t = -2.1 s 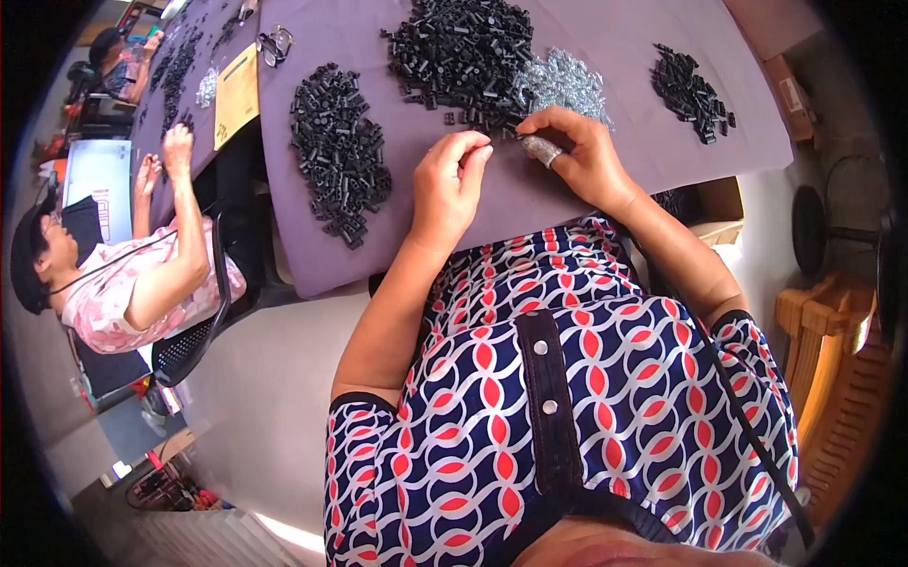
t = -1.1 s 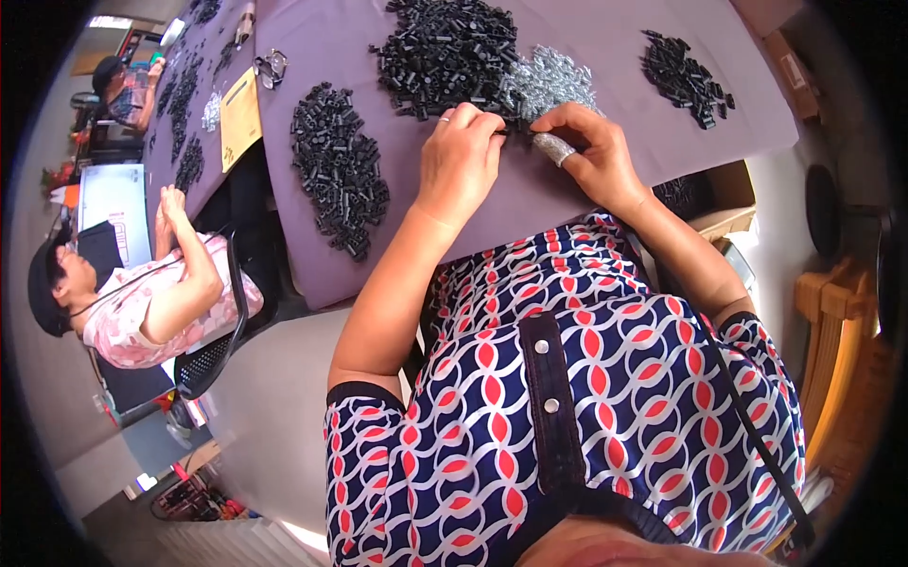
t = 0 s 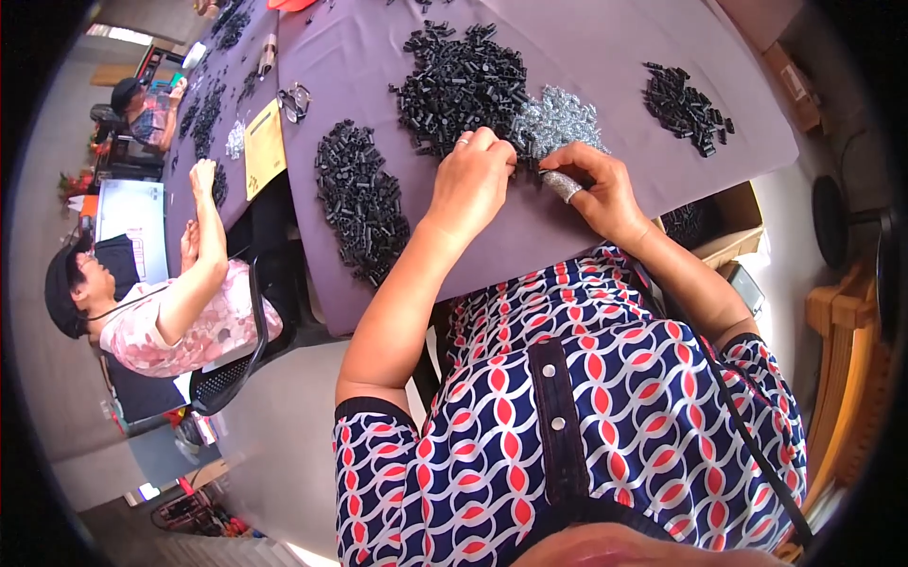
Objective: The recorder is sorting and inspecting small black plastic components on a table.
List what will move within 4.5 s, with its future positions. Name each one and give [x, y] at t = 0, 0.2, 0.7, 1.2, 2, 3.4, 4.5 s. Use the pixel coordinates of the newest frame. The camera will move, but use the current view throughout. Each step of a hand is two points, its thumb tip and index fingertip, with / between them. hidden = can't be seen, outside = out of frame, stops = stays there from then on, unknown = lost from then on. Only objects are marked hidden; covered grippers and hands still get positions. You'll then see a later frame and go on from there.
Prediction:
small black plastic clip piece: hidden hidden hidden hidden hidden [474, 166] [485, 200]
left hand: [507, 165]/[507, 160] [501, 172]/[496, 168] [468, 184]/[467, 176] [517, 183]/[509, 174] [475, 171]/[472, 166] [467, 167]/[464, 156] [479, 206]/[477, 191]
right hand: [563, 185]/[548, 166] [558, 184]/[548, 167] [558, 183]/[548, 165] [560, 186]/[547, 167] [559, 183]/[549, 168] [566, 188]/[550, 166] [558, 197]/[540, 183]

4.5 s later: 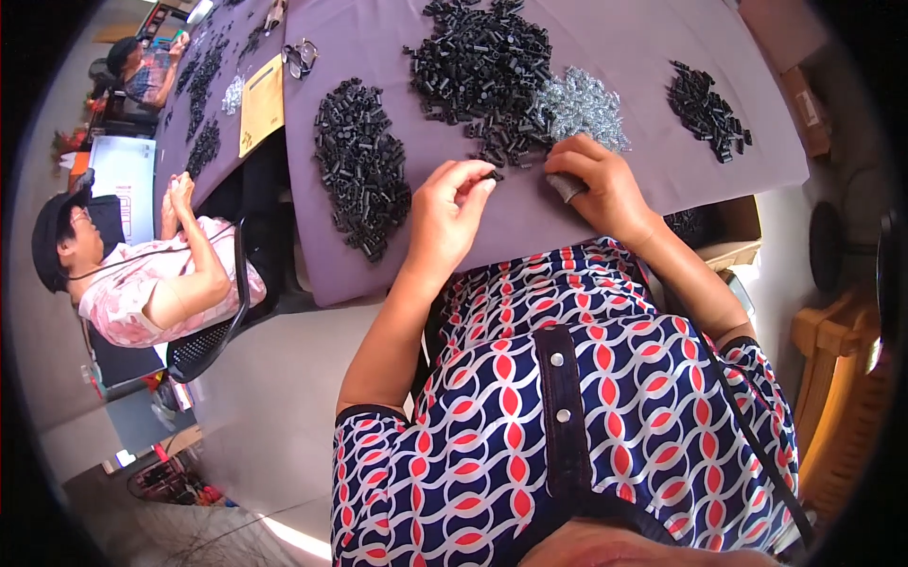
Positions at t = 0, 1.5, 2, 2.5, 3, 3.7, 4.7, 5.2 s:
small black plastic clip piece: [495, 176] [534, 244] [490, 199] [491, 198] [515, 205] [517, 203] [541, 203] [601, 156]
small black plastic clip piece: hidden hidden hidden [533, 171] [533, 198] [534, 199] hidden hidden
left hand: [488, 181]/[487, 165] [538, 250]/[539, 238] [496, 204]/[502, 198] [497, 200]/[503, 193] [521, 209]/[523, 200] [519, 204]/[523, 194] [540, 214]/[550, 213] [550, 226]/[557, 250]
right hand: [571, 182]/[554, 165] [551, 252]/[546, 226] [567, 169]/[545, 152] [557, 179]/[539, 166] [547, 204]/[534, 193] [565, 212]/[540, 193] [543, 224]/[554, 197] [551, 255]/[559, 228]

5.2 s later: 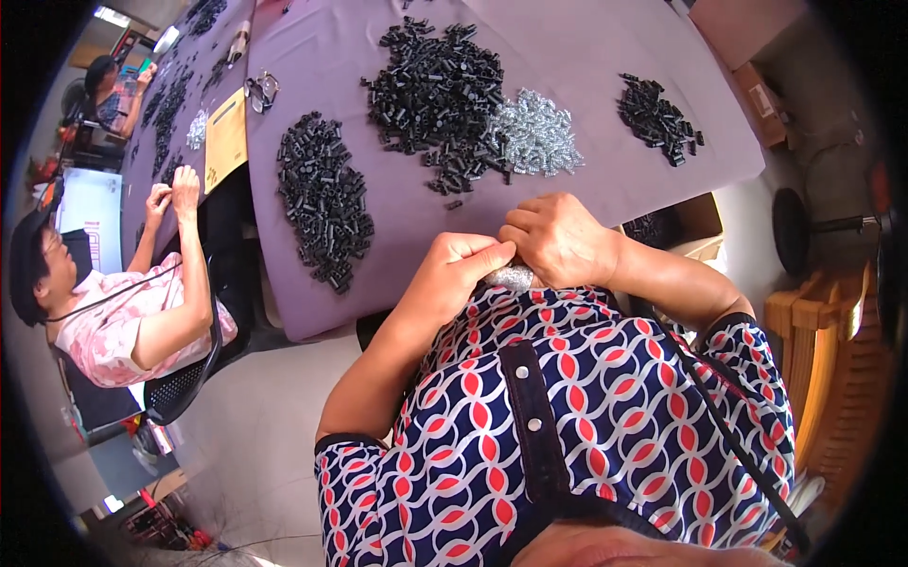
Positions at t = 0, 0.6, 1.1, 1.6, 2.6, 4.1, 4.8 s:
small black plastic clip piece: [555, 172] [608, 123] stops
small black plastic clip piece: hidden hidden hidden hidden [468, 165] [461, 228] [477, 223]
left hand: [509, 245]/[518, 267] [471, 211]/[464, 200] [477, 191]/[473, 181] [465, 198]/[461, 188] [474, 173]/[467, 161] [456, 233]/[458, 225] [473, 231]/[477, 223]
right hand: [513, 273]/[519, 246] [611, 149]/[605, 107] [541, 191]/[509, 173] [493, 190]/[481, 177] [526, 194]/[520, 183] [487, 217]/[472, 198] [491, 218]/[484, 209]

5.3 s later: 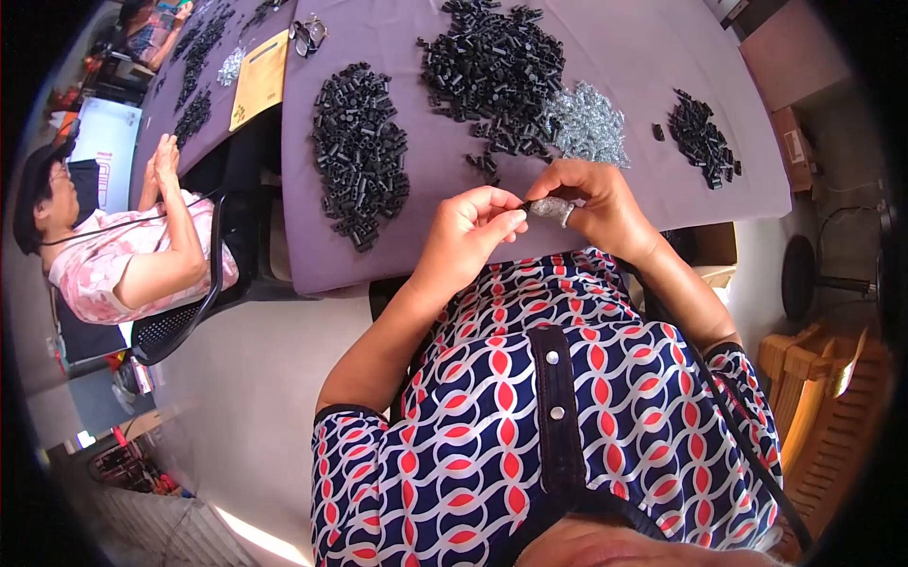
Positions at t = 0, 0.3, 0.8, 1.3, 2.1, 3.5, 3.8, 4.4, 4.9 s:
small black plastic clip piece: [522, 207] [524, 211] [540, 215] [548, 186] [548, 210] hidden hidden hidden hidden
left hand: [519, 213]/[522, 209] [523, 214]/[520, 204] [533, 218]/[540, 220] [539, 196]/[543, 191] [527, 208]/[549, 209] [488, 183]/[482, 163] [489, 185]/[487, 176] [491, 182]/[487, 174] [495, 155]/[499, 139]
right hand: [557, 215]/[535, 199] [554, 218]/[542, 205] [582, 225]/[542, 197] [547, 219]/[534, 153] [528, 237]/[514, 179] [672, 144]/[673, 102] [650, 170]/[629, 131] [604, 206]/[573, 173] [590, 203]/[569, 166]

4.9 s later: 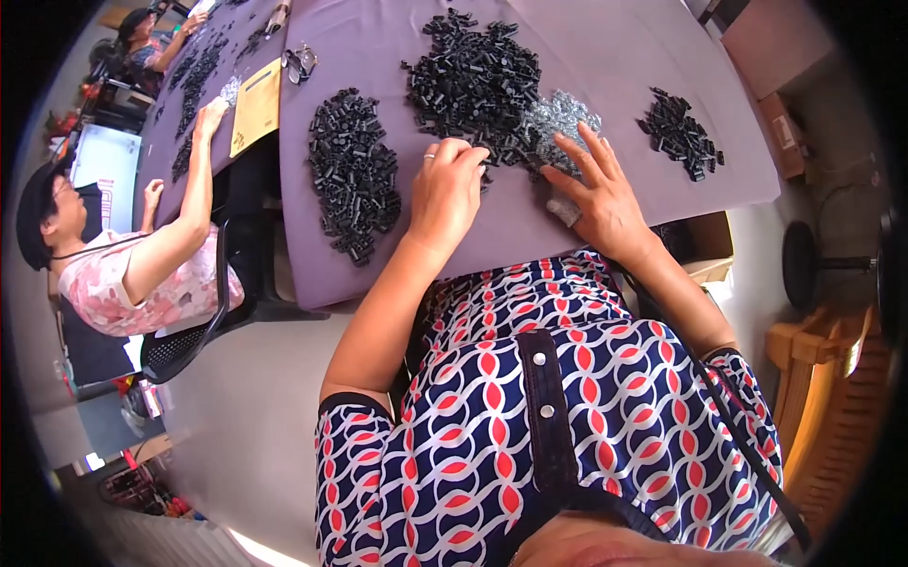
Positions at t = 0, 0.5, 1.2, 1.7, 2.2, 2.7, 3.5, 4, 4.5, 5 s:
small black plastic clip piece: hidden [469, 163] [458, 183] [460, 177] [465, 177] [463, 177] [521, 192] [530, 216] [539, 259] [506, 212]
left hand: [479, 167]/[482, 152] [467, 171]/[462, 162] [461, 188]/[456, 176] [455, 184]/[455, 173] [460, 185]/[458, 173] [459, 184]/[457, 172] [514, 195]/[522, 186] [520, 219]/[526, 210] [533, 256]/[547, 258] [495, 216]/[515, 209]
right hand: [574, 205]/[551, 171] [571, 214]/[553, 180] [582, 209]/[562, 178] [590, 205]/[558, 180] [584, 191]/[559, 171] [589, 185]/[576, 168] [558, 207]/[540, 188] [558, 225]/[542, 213] [549, 262]/[543, 244] [554, 185]/[540, 169]

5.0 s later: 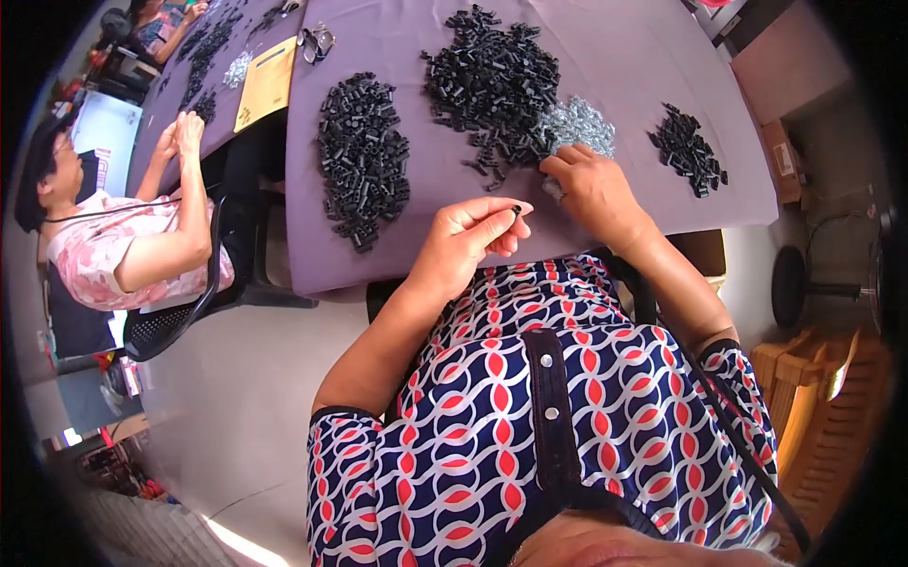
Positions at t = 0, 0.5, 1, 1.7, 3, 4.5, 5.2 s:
small black plastic clip piece: [516, 210] [517, 203] [528, 202] [533, 203] [544, 206] [537, 197] [544, 215]
left hand: [506, 213]/[525, 208] [505, 204]/[515, 201] [523, 204]/[529, 205] [528, 205]/[532, 206] [533, 202]/[545, 217] [528, 197]/[535, 198] [529, 209]/[541, 214]
right hand: [563, 189]/[551, 172] [554, 209]/[545, 191] [550, 207]/[538, 193] [552, 215]/[540, 197] [574, 210]/[564, 195] [559, 221]/[548, 163] [534, 238]/[531, 187]

